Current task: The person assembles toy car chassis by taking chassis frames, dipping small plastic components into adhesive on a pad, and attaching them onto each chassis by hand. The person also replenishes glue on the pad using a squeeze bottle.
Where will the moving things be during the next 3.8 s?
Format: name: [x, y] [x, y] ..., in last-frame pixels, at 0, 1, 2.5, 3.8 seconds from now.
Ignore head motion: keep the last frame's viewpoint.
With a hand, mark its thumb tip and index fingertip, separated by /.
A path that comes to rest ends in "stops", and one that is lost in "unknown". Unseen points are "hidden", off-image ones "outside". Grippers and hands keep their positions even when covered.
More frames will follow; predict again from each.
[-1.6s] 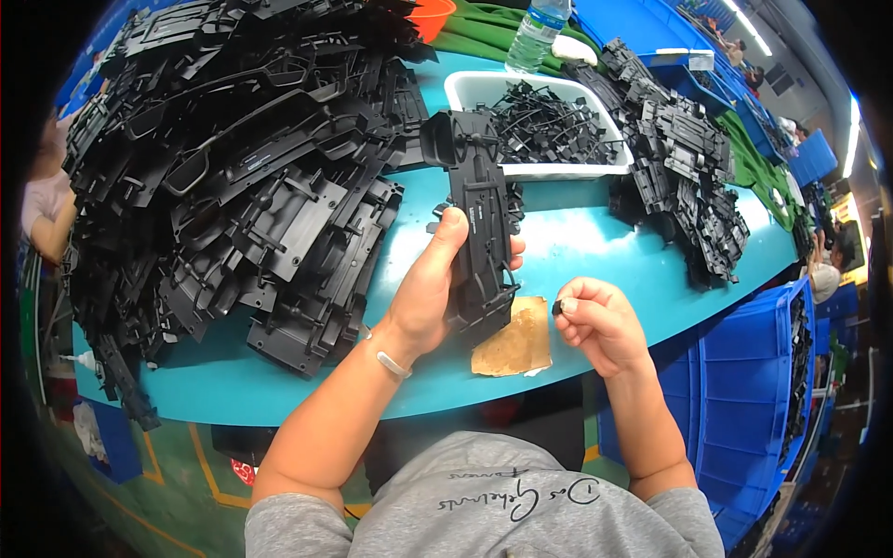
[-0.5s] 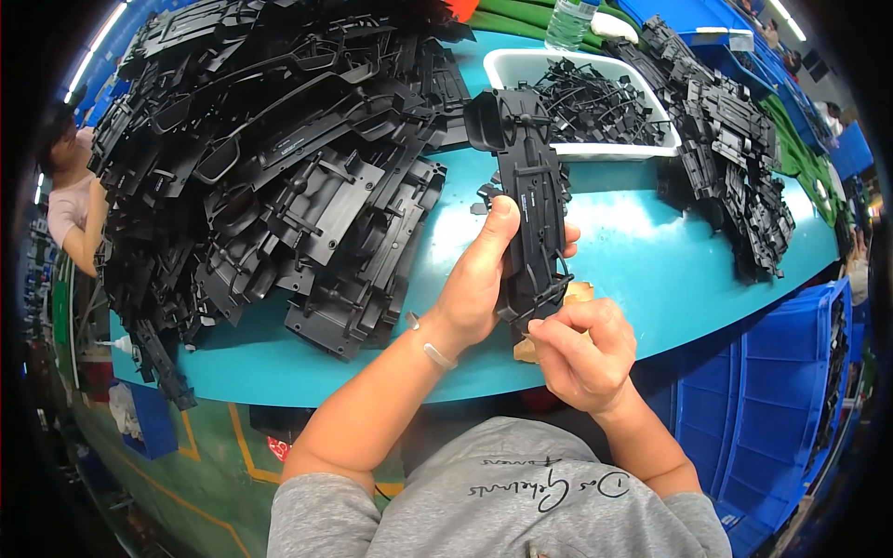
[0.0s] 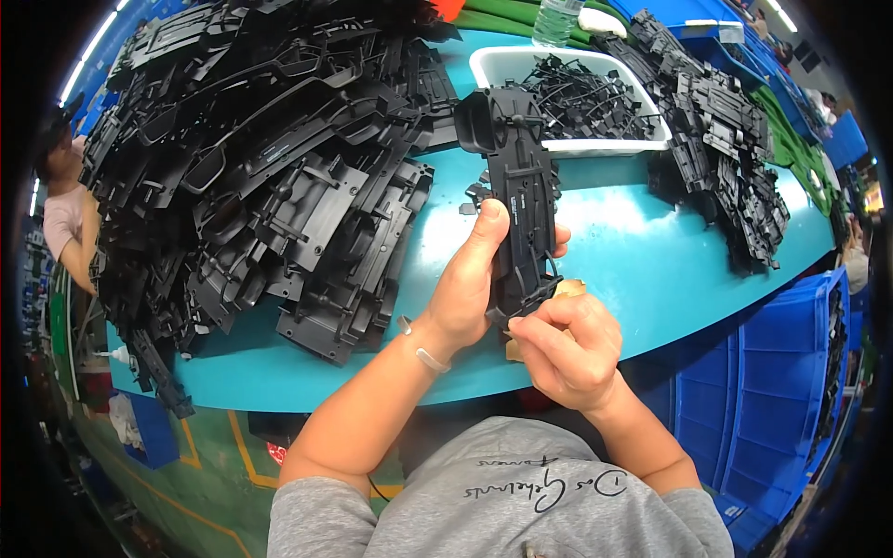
black toy car chassis: [519, 204] [476, 185] [490, 193] [493, 189]
small black plastic component: hidden [553, 214] [563, 299] [562, 296]
left hand: [479, 192]/[553, 210] [427, 172]/[519, 186] [453, 173]/[533, 197] [459, 179]/[536, 202]
right hand: [525, 330]/[520, 322] [564, 215]/[567, 213] [579, 297]/[576, 291] [575, 294]/[578, 293]

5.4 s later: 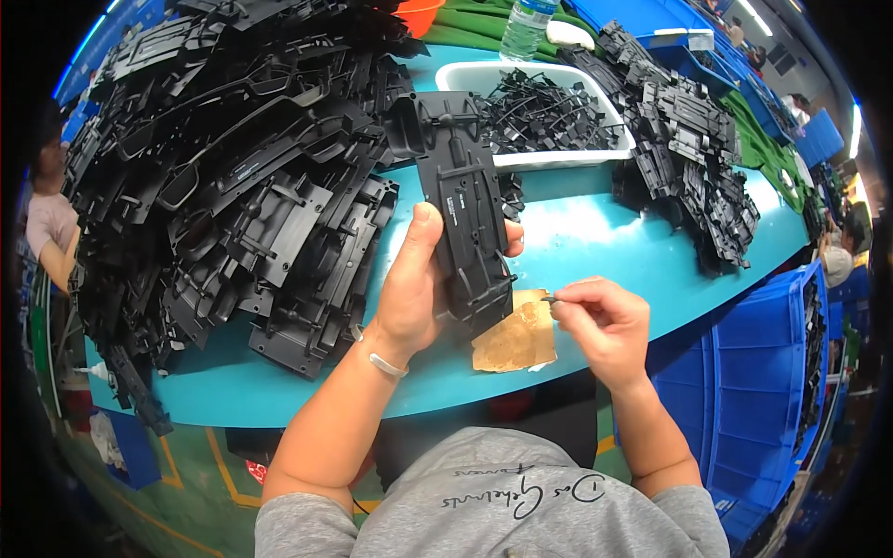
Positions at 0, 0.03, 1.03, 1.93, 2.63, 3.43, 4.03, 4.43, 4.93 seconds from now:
black toy car chassis: [463, 209] [463, 211] [475, 213] [141, 37] hidden hidden hidden hidden hidden
black toy car chassis: hidden hidden hidden hidden hidden [714, 177] [550, 234] [357, 174] [412, 199]
small black plastic component: [550, 297] [544, 298] [514, 296] hidden hidden hidden hidden hidden hidden
left hand: [415, 196]/[505, 215] [410, 196]/[505, 214] [415, 210]/[514, 222] [136, 24]/[127, 25] unknown
right hand: [559, 304]/[557, 295] [555, 305]/[554, 295] [529, 311]/[526, 304] [603, 289]/[603, 282] [633, 207]/[655, 179] [751, 214]/[745, 203] [638, 232]/[627, 220] [562, 270]/[550, 255] [529, 248]/[536, 244]

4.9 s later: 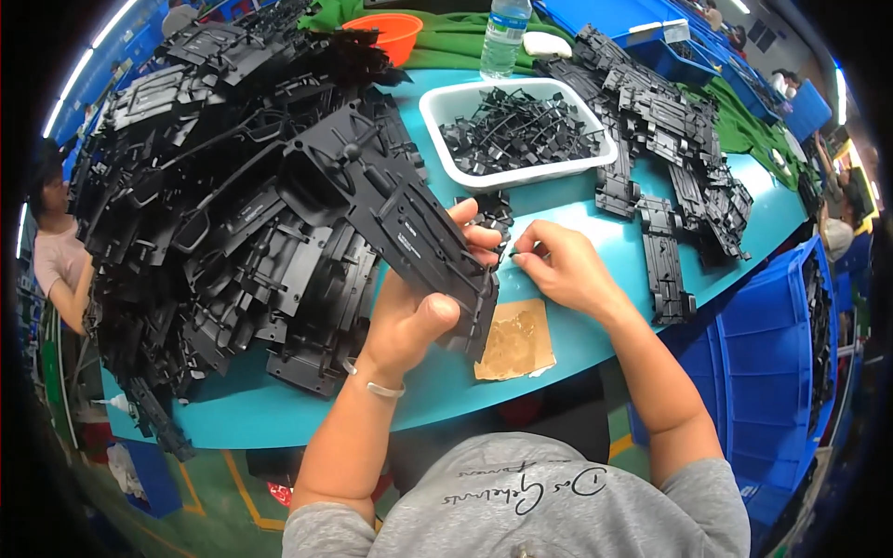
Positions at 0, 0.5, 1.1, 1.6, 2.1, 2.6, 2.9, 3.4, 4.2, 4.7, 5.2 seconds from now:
black toy car chassis: [402, 227] [408, 225] [415, 221] [425, 219] [429, 226] [432, 224] [432, 224] [437, 224] [450, 227] [454, 229] [458, 228]
small black plastic component: [513, 254] [526, 311] [526, 317] [547, 306] [562, 295] [527, 309] [526, 313] [555, 304] [509, 344] [492, 350] [483, 349]
right hand: [522, 259]/[528, 254] [542, 312]/[534, 302] [543, 314]/[544, 310] [554, 303]/[555, 306] [568, 295]/[569, 299] [543, 305]/[544, 305] [542, 309]/[543, 308] [558, 299]/[558, 306] [529, 344]/[527, 342] [514, 352]/[509, 348] [510, 350]/[501, 347]

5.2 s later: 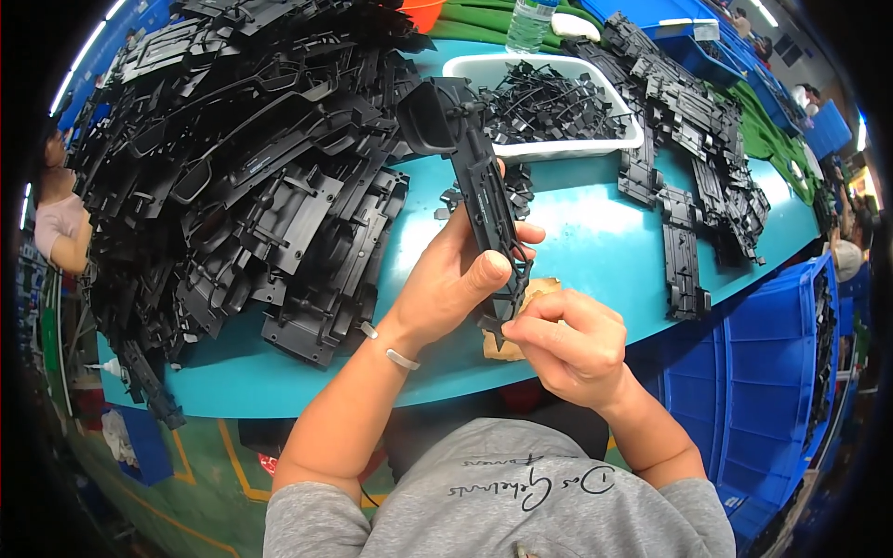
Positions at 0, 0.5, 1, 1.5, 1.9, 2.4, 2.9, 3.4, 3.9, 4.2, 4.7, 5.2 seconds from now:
black toy car chassis: [479, 195] [415, 162] [430, 163] [442, 168] [444, 169] [453, 168] [456, 168] [459, 170] [466, 180] [456, 184] [453, 197] [456, 198]
small black plastic component: [494, 328] [452, 288] [464, 294] [471, 300] [473, 300] [476, 304] [478, 303] [479, 307] hidden hidden hidden hidden
small black plastic component: hidden [513, 199] [548, 261] [538, 292] [538, 298] [542, 298] [541, 299] [539, 303] [575, 281] [581, 283] [556, 297] [529, 296]
left hand: [506, 263]/[498, 170] [443, 215]/[467, 172] [463, 220]/[474, 175] [474, 224]/[482, 179] [479, 226]/[487, 180] [487, 228]/[492, 183] [494, 230]/[496, 184] [500, 238]/[499, 187] [488, 234]/[505, 196] [465, 215]/[500, 200] [439, 218]/[520, 212] [441, 254]/[522, 221]
right hand: [522, 331]/[514, 326] [526, 205]/[521, 190] [557, 254]/[555, 251] [550, 286]/[546, 285] [549, 289]/[545, 287] [557, 291]/[556, 291] [557, 294]/[560, 294] [558, 301]/[559, 299] [579, 277]/[579, 289] [586, 277]/[585, 289] [570, 298]/[568, 294] [549, 303]/[549, 299]

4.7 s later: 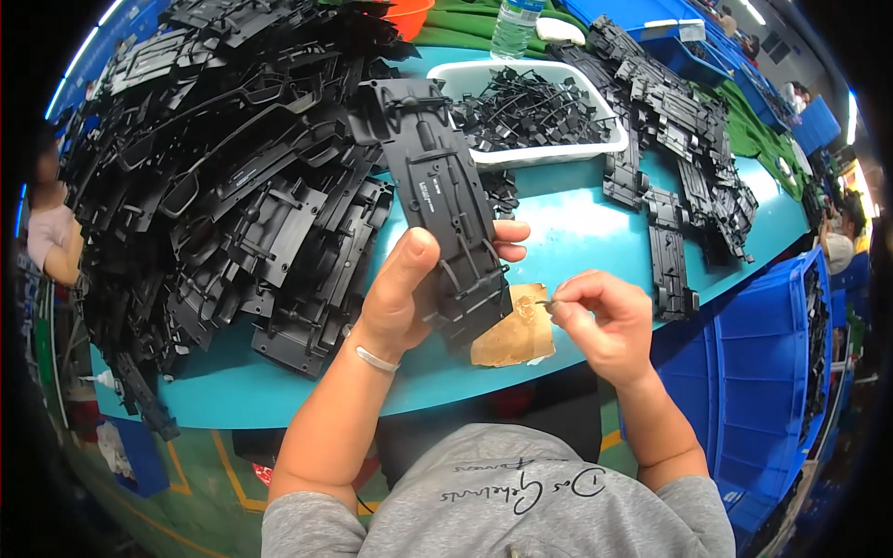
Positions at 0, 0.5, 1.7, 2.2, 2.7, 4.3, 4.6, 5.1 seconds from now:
black toy car chassis: [438, 206] [434, 209] [444, 213] [443, 211] [261, 46] [211, 83] stops
black toy car chassis: [670, 255] [670, 255] [670, 255] [670, 255] [670, 255] [752, 244] [558, 266] [367, 246]
small black plastic component: [543, 303] [516, 302] [508, 304] [514, 301] hidden hidden hidden hidden
left hand: [424, 228]/[505, 219] [426, 264]/[507, 228] [455, 288]/[511, 236] [451, 276]/[512, 233] [206, 41]/[244, 44] [304, 290]/[312, 156] [349, 254]/[427, 140] [270, 271]/[406, 231]
right hand: [557, 303]/[555, 299] [536, 308]/[536, 304] [524, 314]/[522, 305] [527, 304]/[528, 294] [625, 329]/[628, 324] [760, 299]/[748, 258] [759, 215]/[691, 214] [519, 216]/[515, 204]

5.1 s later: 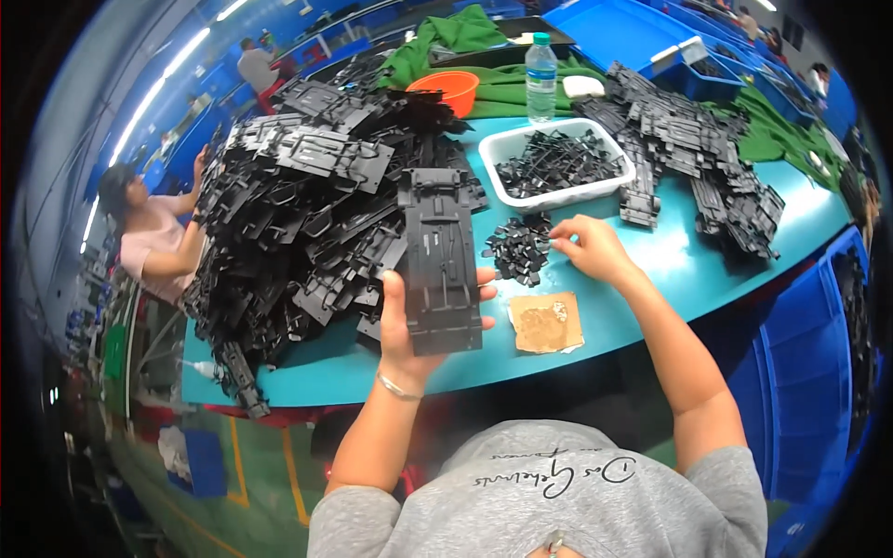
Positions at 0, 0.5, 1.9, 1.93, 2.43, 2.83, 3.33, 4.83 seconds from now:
black toy car chassis: [441, 261] [473, 232] [477, 236] [477, 236] [481, 236] [482, 236] [482, 236] [490, 246]
small black plastic component: hidden [546, 248] [565, 309] stops
left hand: [380, 271]/[465, 251] [425, 234]/[500, 226] [433, 240]/[504, 234] [434, 239]/[505, 234] [441, 238]/[509, 234] [443, 239]/[509, 233] [445, 239]/[510, 234] [460, 240]/[513, 238]
right hand: [556, 245]/[552, 237] [551, 249]/[554, 244] [576, 304]/[572, 299] [576, 306]/[572, 302] [575, 312]/[571, 306] [579, 319]/[575, 313] [577, 309]/[575, 305] [576, 311]/[577, 308]

